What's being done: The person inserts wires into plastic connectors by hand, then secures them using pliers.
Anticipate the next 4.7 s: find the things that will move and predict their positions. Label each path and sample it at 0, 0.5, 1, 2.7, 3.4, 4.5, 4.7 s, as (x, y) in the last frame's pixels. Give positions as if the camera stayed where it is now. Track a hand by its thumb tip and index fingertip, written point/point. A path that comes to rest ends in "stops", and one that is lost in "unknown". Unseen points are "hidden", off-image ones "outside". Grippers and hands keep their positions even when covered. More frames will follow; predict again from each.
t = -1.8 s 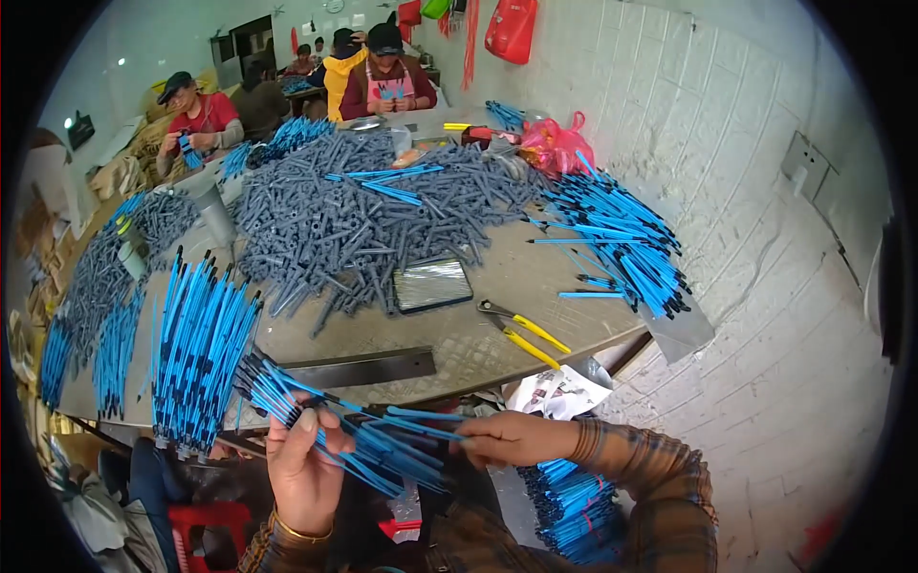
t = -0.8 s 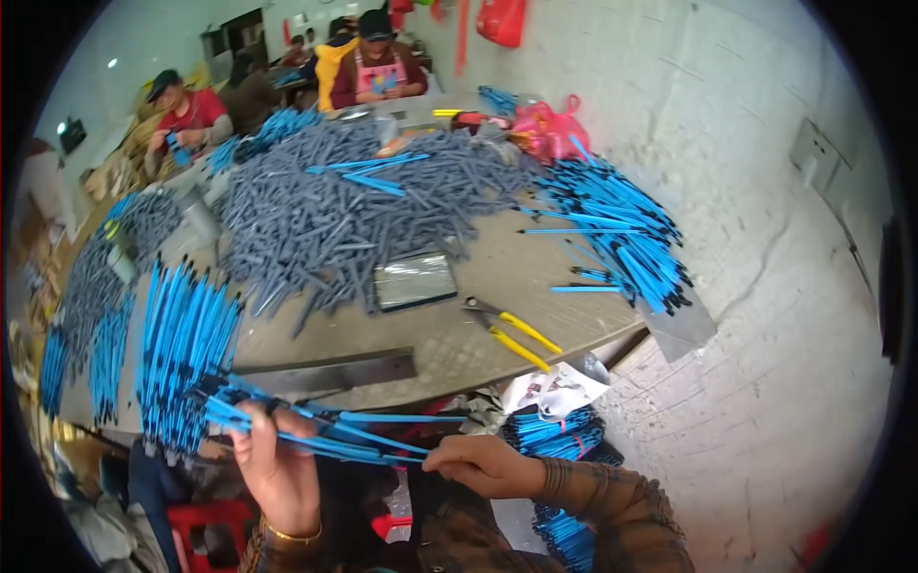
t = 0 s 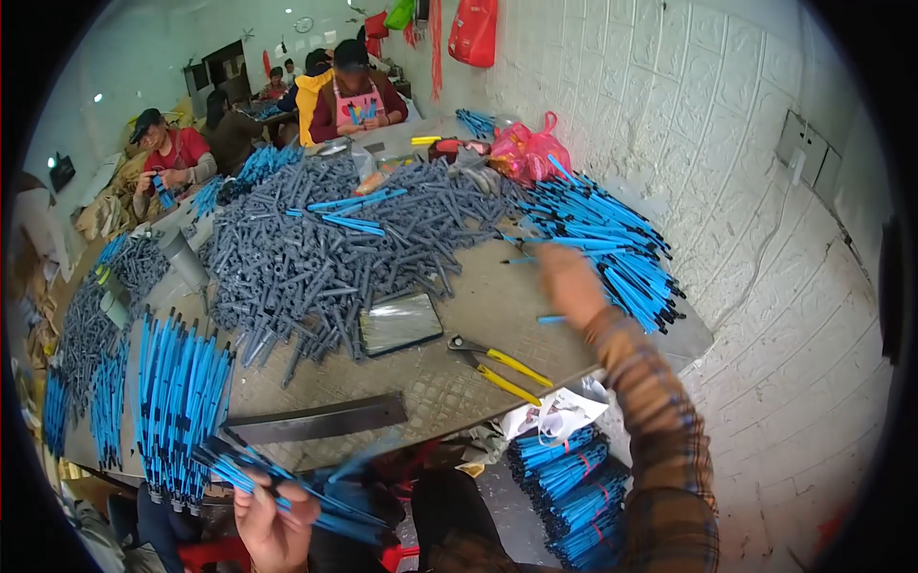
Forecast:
bunch of blue ribs with black connectors: (284, 487) (295, 525) (282, 528) (260, 503) (254, 515) outside outside
few loose blue ribs: hidden (524, 252) (526, 249) (349, 478) hidden hidden hidden
left hand: (251, 503)/(255, 482) (296, 547)/(300, 517) (289, 536)/(289, 507) (245, 492)/(239, 474) (249, 515)/(248, 508) outside outside
right hand: (546, 289)/(538, 267) (571, 279)/(571, 271) (563, 279)/(567, 273) (393, 497)/(373, 475) (475, 434)/(479, 407) outside/(295, 553) outside/(299, 552)

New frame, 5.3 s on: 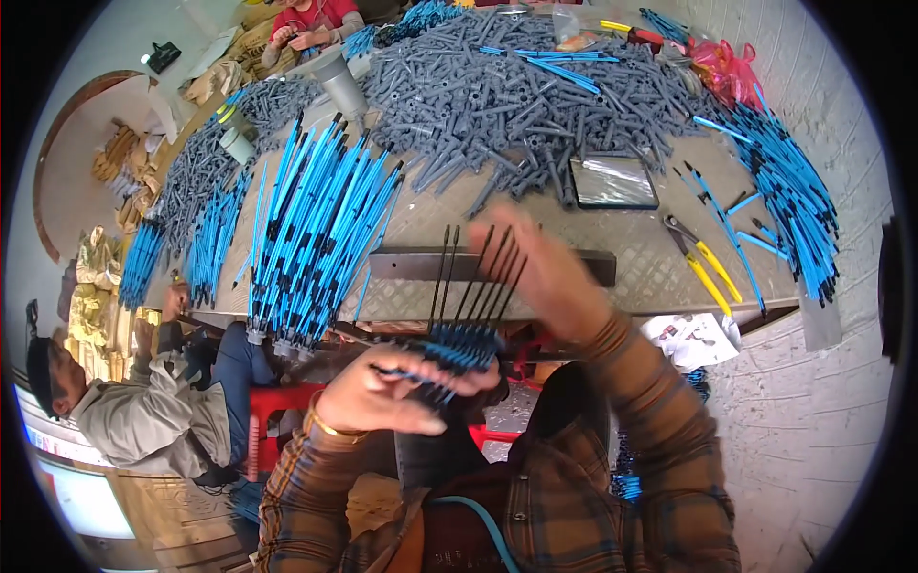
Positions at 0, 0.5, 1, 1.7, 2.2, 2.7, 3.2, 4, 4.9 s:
bunch of blue ribs with black connectors: (452, 351) (465, 327) (468, 301) (460, 311) (462, 310) (462, 311) (462, 310) (467, 318) (460, 325)
thin metal wire: hidden hidden hidden (476, 267) (479, 283) (476, 293) (473, 292) (469, 302) (465, 306)
left hand: (422, 410)/(461, 383) (474, 402)/(495, 358) (485, 320)/(493, 300) (479, 322)/(488, 303) (482, 327)/(492, 311) (484, 328)/(495, 310) (484, 329)/(495, 310) (488, 332)/(503, 309) unknown
right hand: (526, 226)/(490, 216) (611, 188)/(614, 184) (599, 185)/(582, 170) (528, 287)/(499, 264) (528, 299)/(497, 279) (526, 311)/(494, 285) (521, 305)/(492, 282) (517, 314)/(482, 286) (508, 326)/(482, 294)

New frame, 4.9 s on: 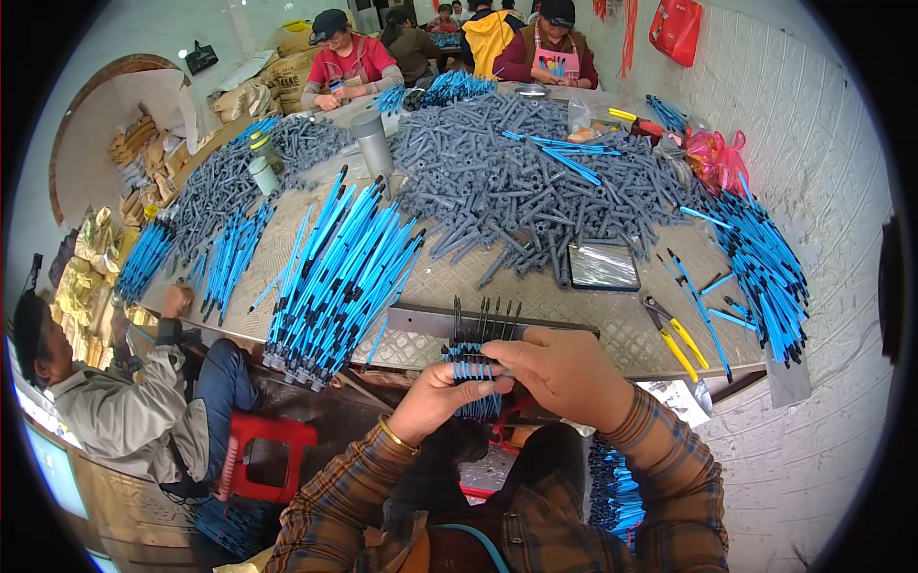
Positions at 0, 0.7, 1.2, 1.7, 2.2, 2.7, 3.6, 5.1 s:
right hand: (512, 377)/(496, 350) (514, 378)/(500, 354) (516, 376)/(499, 358) (489, 371)/(486, 357) (599, 258)/(602, 256) (598, 263)/(602, 262) (600, 259)/(604, 259) (530, 360)/(522, 345)

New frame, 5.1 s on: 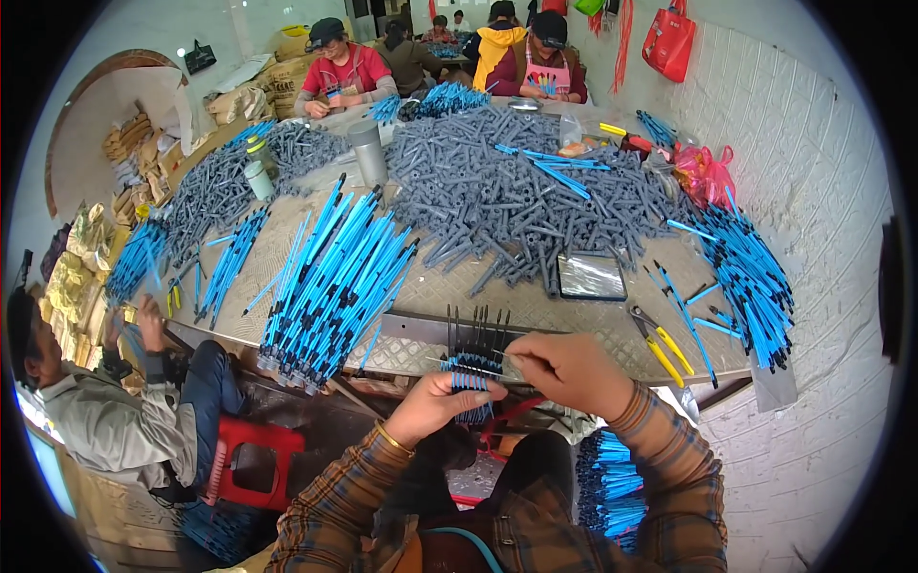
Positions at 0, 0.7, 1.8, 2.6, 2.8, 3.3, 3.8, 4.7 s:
thin metal wire: (465, 368) (471, 372) (471, 379) (476, 387) stops
thin metal wire: (495, 351) (492, 354) (487, 358) (494, 361) (493, 363) hidden hidden (482, 373)
left hand: (484, 398)/(498, 388) (487, 400)/(501, 389) (488, 405)/(504, 395) (491, 411)/(501, 397) (492, 413)/(501, 402) (493, 415)/(504, 405) (484, 415)/(498, 400) (483, 417)/(500, 403)
right hand: (523, 365)/(515, 350) (507, 365)/(497, 343) (502, 359)/(494, 348) (504, 370)/(493, 352) (505, 375)/(493, 354) (499, 372)/(485, 356) (485, 371)/(473, 357) (495, 381)/(474, 369)

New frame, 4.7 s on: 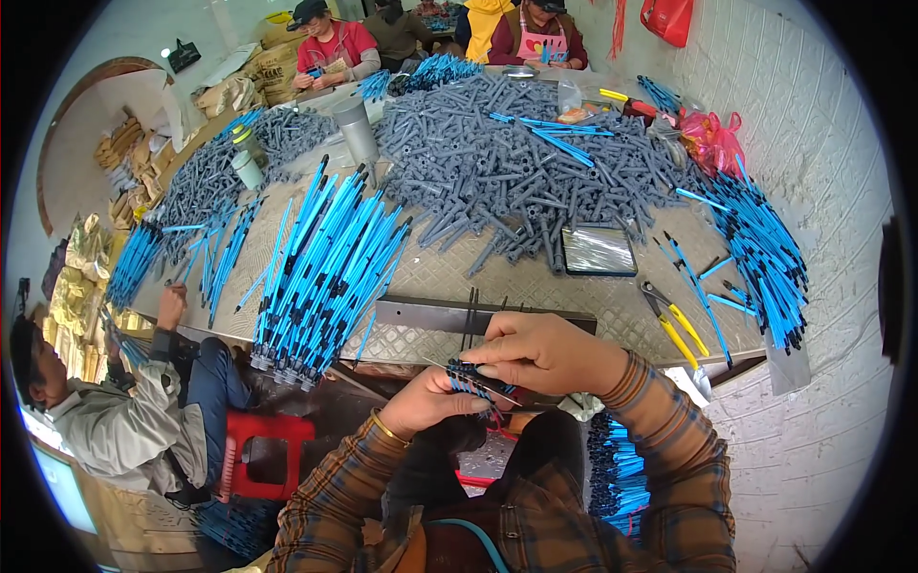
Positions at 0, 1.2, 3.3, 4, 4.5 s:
thin metal wire: (480, 365) (489, 344) (475, 345) (465, 341) (464, 340)
right hand: (494, 373)/(471, 360) (522, 355)/(520, 346) (551, 310)/(542, 301) (511, 301)/(508, 298) (498, 302)/(490, 295)

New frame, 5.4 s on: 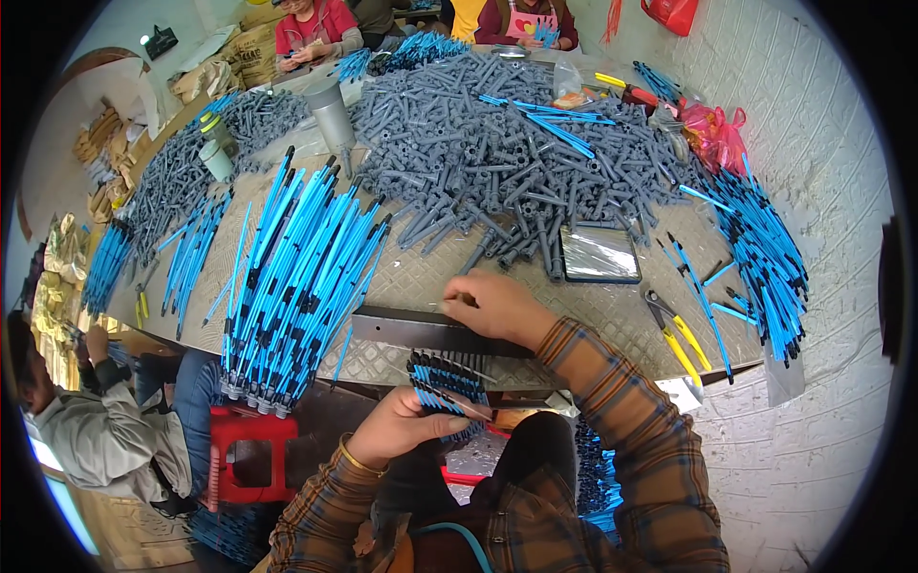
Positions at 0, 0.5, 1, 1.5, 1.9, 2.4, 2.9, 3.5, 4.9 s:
bunch of blue ribs with black connectors: (449, 387) (447, 389) (442, 500) (442, 544) (460, 539) (466, 501) (456, 468) (452, 461) (465, 477)
thin metal wire: (450, 400) (443, 409) (421, 518) outside (469, 531) (474, 483) (459, 440) (451, 427) (459, 433)
thin metal wire: (448, 361) (439, 369) (415, 496) (442, 561) (474, 522) (481, 474) (466, 431) stops
left hand: (461, 426)/(473, 414) (453, 432)/(467, 422) (431, 540)/(444, 528) outside/(457, 569) outside/(476, 571) (468, 525)/(470, 511) (469, 486)/(458, 459) (466, 474)/(464, 445) (453, 290)/(451, 275)
right hand: (451, 307)/(447, 299) (493, 345)/(468, 326) (489, 452)/(476, 445) (477, 540)/(443, 524) (473, 556)/(448, 535) (450, 528)/(452, 490) (436, 496)/(459, 450) (443, 478)/(442, 469) (447, 478)/(443, 478)

